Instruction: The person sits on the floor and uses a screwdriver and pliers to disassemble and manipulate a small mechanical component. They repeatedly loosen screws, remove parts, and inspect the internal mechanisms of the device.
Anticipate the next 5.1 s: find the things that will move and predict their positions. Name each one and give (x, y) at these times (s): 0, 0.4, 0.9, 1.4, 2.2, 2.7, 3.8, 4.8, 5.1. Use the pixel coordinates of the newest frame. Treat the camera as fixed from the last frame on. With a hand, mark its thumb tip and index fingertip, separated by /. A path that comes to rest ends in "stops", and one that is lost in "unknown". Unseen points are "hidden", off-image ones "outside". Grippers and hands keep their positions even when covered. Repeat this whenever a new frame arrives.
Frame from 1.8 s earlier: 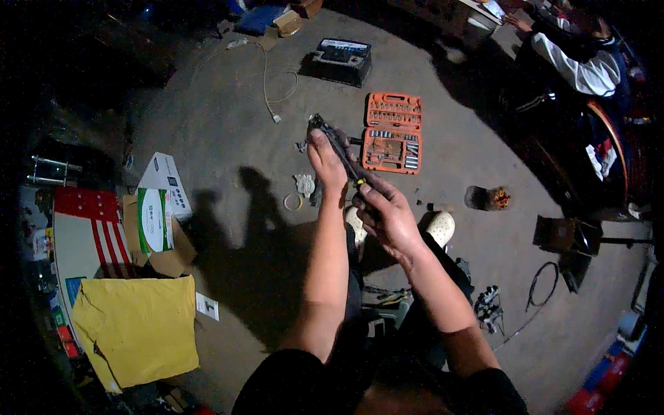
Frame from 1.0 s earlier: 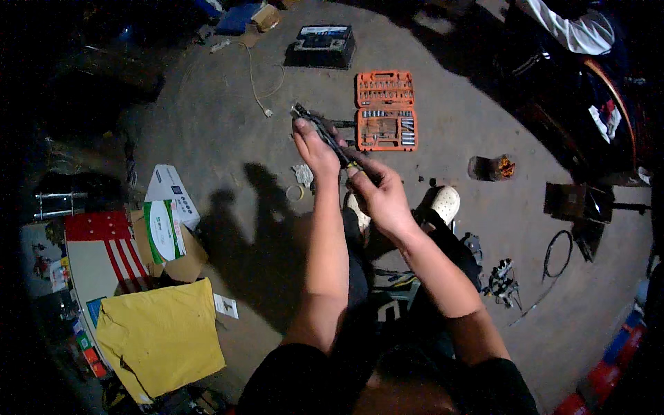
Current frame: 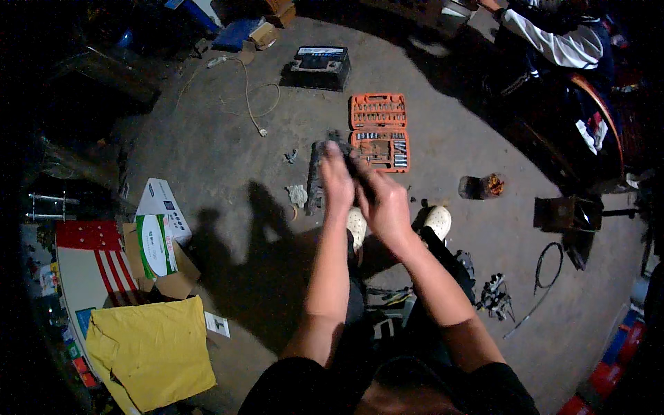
black cylindrical mechanical component with metal end: (345, 162) (330, 160) (329, 158) (330, 157) (333, 158) (326, 162) (378, 181) (370, 173) (389, 164)
screwdriver with yellow and black handle: (361, 182) (357, 173) (357, 181) (360, 184) (356, 178) (347, 184) (420, 151) (388, 168) (416, 151)
left hand: (328, 142)/(345, 145) (303, 142)/(323, 139) (301, 140)/(320, 139) (303, 138)/(321, 139) (311, 143)/(324, 143) (308, 144)/(315, 141) (377, 164)/(386, 158) (353, 166)/(380, 141) (392, 171)/(390, 150)
right hand: (362, 182)/(359, 160) (365, 183)/(361, 169) (367, 191)/(362, 178) (367, 190)/(362, 181) (362, 188)/(360, 178) (353, 193)/(349, 184) (408, 157)/(406, 165) (374, 186)/(380, 170) (399, 162)/(401, 156)

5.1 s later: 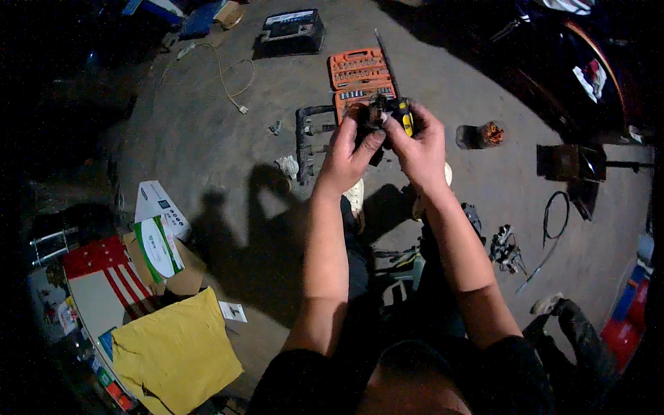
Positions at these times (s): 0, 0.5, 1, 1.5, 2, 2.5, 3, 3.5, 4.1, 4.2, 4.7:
black cylindrical mechanical component with metal end: (372, 122) (355, 123) (328, 111) (327, 114) (331, 131) (363, 215) (341, 332) (458, 293) (473, 344) (485, 342) (482, 336)
screwdriver with yellow and black handle: (402, 105) (408, 97) (372, 124) (363, 136) (374, 138) hidden hidden hidden hidden hidden (486, 347)
left hand: (376, 130)/(371, 107) (347, 110)/(366, 106) (312, 105)/(326, 100) (306, 112)/(320, 106) (283, 102)/(301, 106) (374, 204)/(364, 204) (309, 354)/(320, 332) unknown
right hand: (383, 120)/(385, 112) (395, 107)/(394, 105) (351, 144)/(366, 124) (339, 163)/(350, 126) (347, 158)/(350, 140) (404, 234)/(394, 224) (371, 333)/(368, 308) (464, 326)/(450, 299) (474, 372)/(463, 341) (476, 368)/(467, 337) (481, 365)/(475, 334)

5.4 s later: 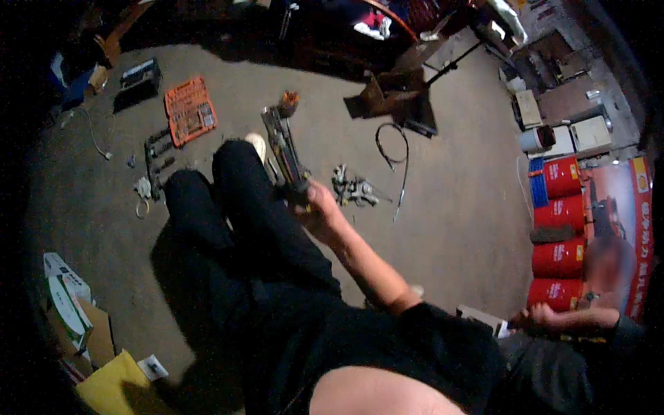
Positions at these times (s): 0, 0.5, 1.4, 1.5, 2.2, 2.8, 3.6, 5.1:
black cylindrical mechanical component with metal end: (284, 154) (276, 182) (273, 135) (272, 133) (213, 190) (183, 187) (192, 250) (169, 249)
screwdriver with yellow and black handle: (297, 202) (299, 211) (312, 152) (311, 149) (263, 158) (226, 147) (202, 207) hidden
left hand: (103, 277)/(95, 242) (103, 254)/(97, 221) (254, 293)/(259, 265) (247, 300)/(254, 272) (187, 213)/(162, 172) (171, 217)/(149, 199) (205, 279)/(209, 266) (171, 256)/(174, 239)
right hand: (306, 188)/(286, 183) (293, 210)/(286, 205) (281, 171)/(295, 152) (281, 168)/(294, 150) (249, 210)/(253, 152) (206, 180)/(210, 153) (197, 249)/(181, 209) (164, 327)/(120, 305)

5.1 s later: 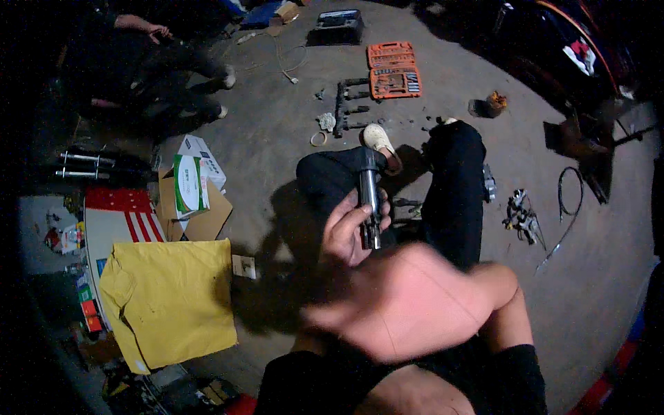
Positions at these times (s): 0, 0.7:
black cylindrical mechanical component with metal end: (368, 197) (371, 180)
left hand: (369, 205)/(376, 190) (364, 190)/(377, 176)
right hand: (359, 276)/(326, 239) (386, 306)/(339, 278)

